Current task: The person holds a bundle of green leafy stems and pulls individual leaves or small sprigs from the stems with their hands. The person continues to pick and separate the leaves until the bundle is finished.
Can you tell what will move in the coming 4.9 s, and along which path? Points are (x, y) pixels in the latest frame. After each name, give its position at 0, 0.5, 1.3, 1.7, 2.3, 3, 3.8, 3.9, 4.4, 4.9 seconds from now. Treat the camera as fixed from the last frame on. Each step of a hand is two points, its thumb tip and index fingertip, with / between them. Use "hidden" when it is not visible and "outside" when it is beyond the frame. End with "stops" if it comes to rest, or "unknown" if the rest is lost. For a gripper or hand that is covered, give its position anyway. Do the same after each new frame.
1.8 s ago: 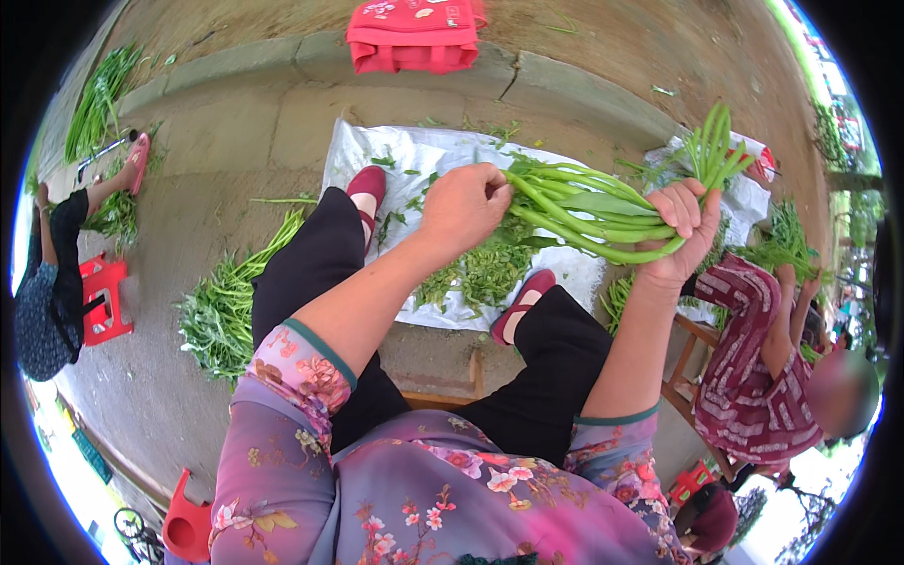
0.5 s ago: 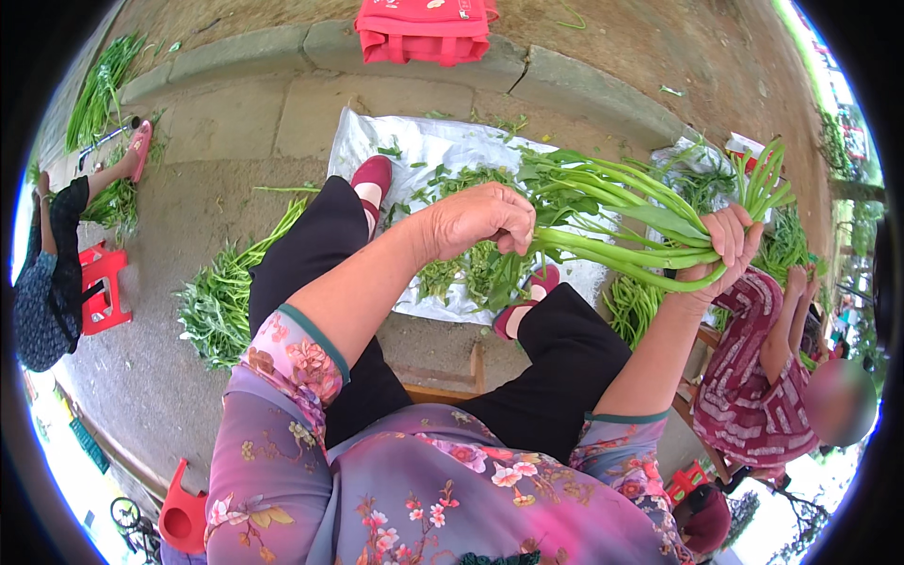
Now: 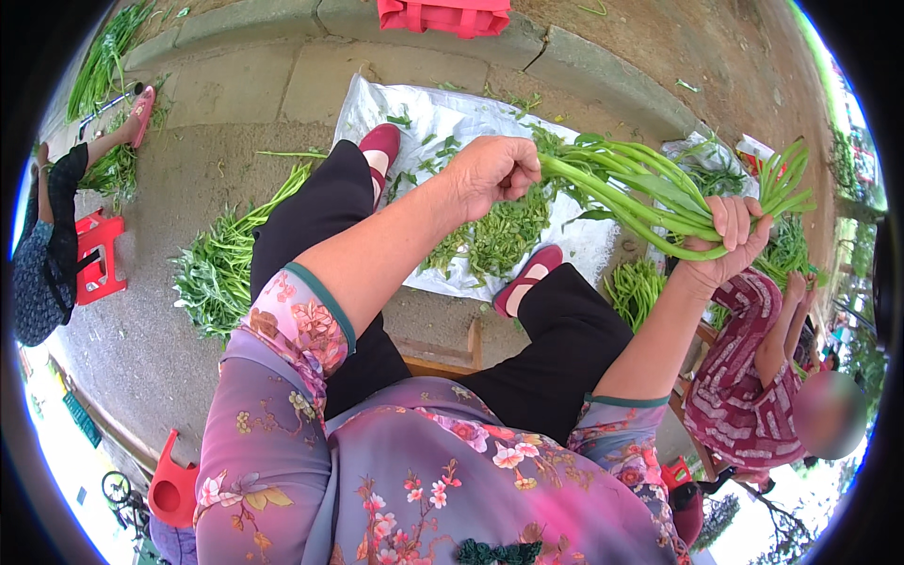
bundle of green leafy stems: (653, 201) (662, 178) (662, 205) (648, 209) (625, 213) (655, 200) (677, 199) (677, 198) (669, 199) (666, 201)
left hand: (535, 162)/(529, 168) (520, 149)/(498, 165) (541, 146)/(536, 145) (532, 182)/(534, 173) (535, 186)/(535, 175) (523, 166)/(522, 162) (522, 179)/(524, 178) (522, 180)/(524, 179) (520, 198)/(516, 195) (527, 172)/(526, 135)
right hand: (772, 221)/(761, 217) (772, 221)/(768, 218) (774, 215)/(766, 210) (755, 188)/(745, 186) (739, 177)/(731, 175) (745, 184)/(733, 183) (760, 207)/(750, 206) (759, 208)/(751, 205) (760, 204)/(750, 204) (759, 199)/(751, 199)

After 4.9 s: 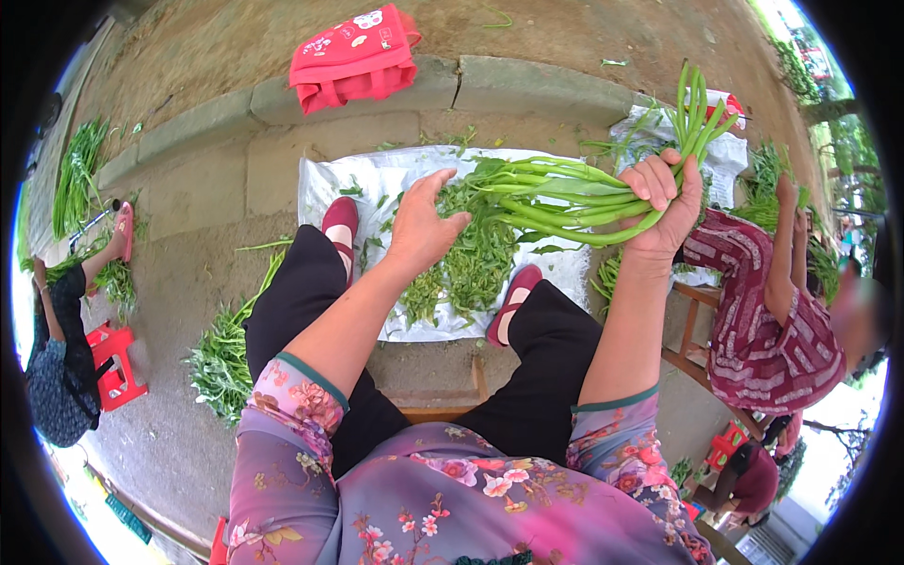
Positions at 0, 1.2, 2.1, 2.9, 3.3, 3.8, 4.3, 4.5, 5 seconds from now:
bundle of green leafy stems: (593, 201) (594, 199) (597, 199) (603, 192) (606, 191) (580, 202) (565, 206) (574, 209) (588, 211)
left hand: (460, 216)/(449, 180) (455, 222)/(448, 221) (459, 228)/(457, 225) (434, 199)/(437, 202) (444, 203)/(439, 200) (449, 206)/(449, 185) (450, 217)/(442, 217) stops
right hand: (692, 159)/(681, 163) (699, 164)/(688, 168) (702, 165)/(690, 168) (709, 171)/(698, 172) (707, 167)/(697, 169) (681, 153)/(669, 159) (666, 151)/(656, 157) (672, 156)/(663, 163) (685, 166)/(675, 172)

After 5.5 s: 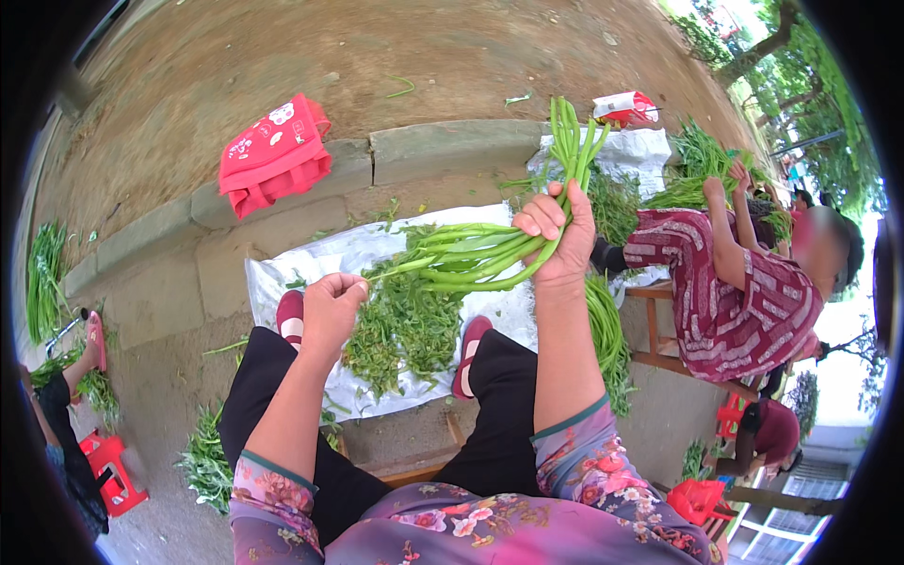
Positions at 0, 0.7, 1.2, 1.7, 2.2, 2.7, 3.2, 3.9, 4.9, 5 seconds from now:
bundle of green leafy stems: (494, 254) (500, 252) (483, 260) (498, 253) (497, 249) (502, 245) (493, 251) (487, 256) (502, 274) (505, 269)
left hand: (363, 286)/(365, 286) (374, 288)/(367, 270) (382, 294)/(379, 290) (381, 292)/(380, 290) (383, 286)/(384, 285) (366, 280)/(366, 283) (387, 285)/(382, 267) (385, 289)/(386, 284) (386, 310)/(378, 306) (392, 313)/(377, 304)
right hand: (575, 183)/(565, 193) (579, 183)/(569, 191) (561, 180)/(546, 190) (579, 181)/(566, 191) (584, 180)/(574, 189) (585, 180)/(574, 187) (573, 178)/(561, 188) (563, 177)/(552, 188) (595, 190)/(579, 201) (594, 193)/(578, 202)

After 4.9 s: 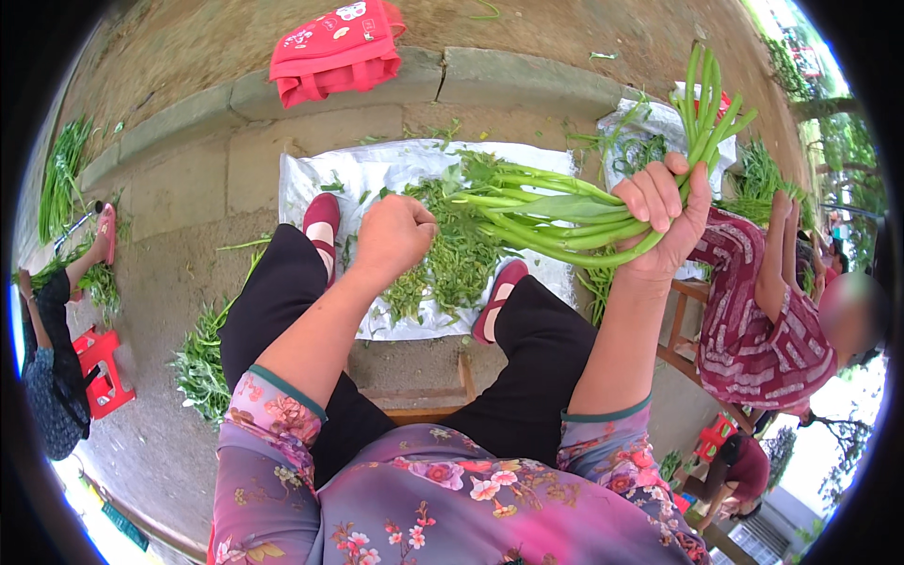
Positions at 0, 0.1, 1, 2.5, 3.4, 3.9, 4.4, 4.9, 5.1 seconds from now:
bundle of green leafy stems: (586, 222) (589, 217) (557, 215) (509, 203) (418, 185) (379, 185) (409, 200) (400, 198) (403, 196)
left hand: (435, 230)/(425, 224) (441, 235)/(425, 222) (438, 231)/(429, 235) (523, 178)/(503, 148) (444, 147)/(454, 160) (410, 148)/(394, 183) (433, 191)/(412, 224) (444, 159)/(434, 175) (445, 173)/(434, 177)
right hand: (703, 166)/(690, 172) (699, 170)/(686, 172) (637, 157)/(622, 165) (477, 184)/(488, 169) (400, 214)/(419, 157) (469, 186)/(457, 176) (532, 151)/(515, 143) (526, 150)/(522, 147) (525, 147)/(515, 143)

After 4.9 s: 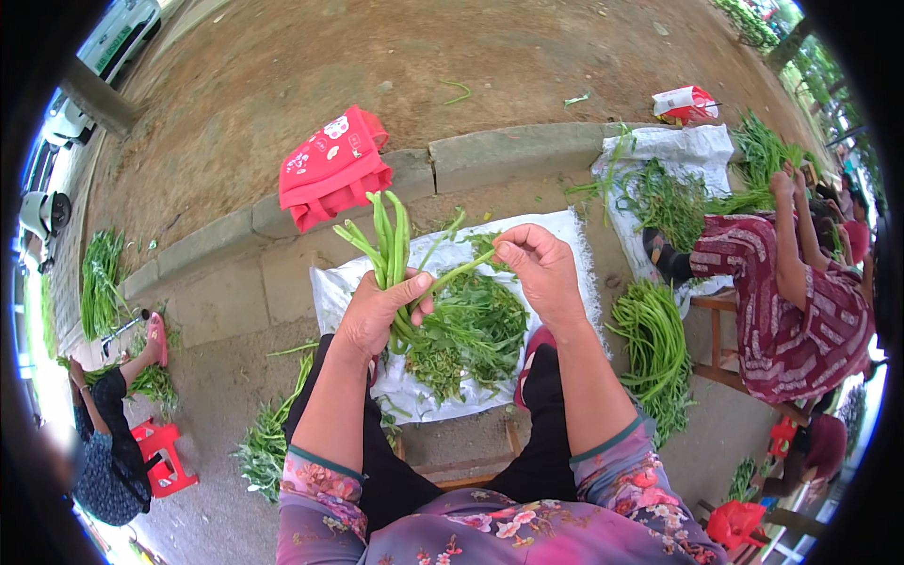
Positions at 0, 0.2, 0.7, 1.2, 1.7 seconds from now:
bundle of green leafy stems: (403, 314) (405, 312) (393, 307) (396, 305) (381, 302)
left hand: (429, 276)/(429, 287) (434, 286)/(429, 288) (417, 287)/(415, 289) (420, 283)/(415, 285) (406, 274)/(400, 278)
right hand: (499, 247)/(497, 244) (497, 245)/(489, 243) (506, 252)/(500, 245) (497, 262)/(496, 258) (484, 274)/(486, 269)

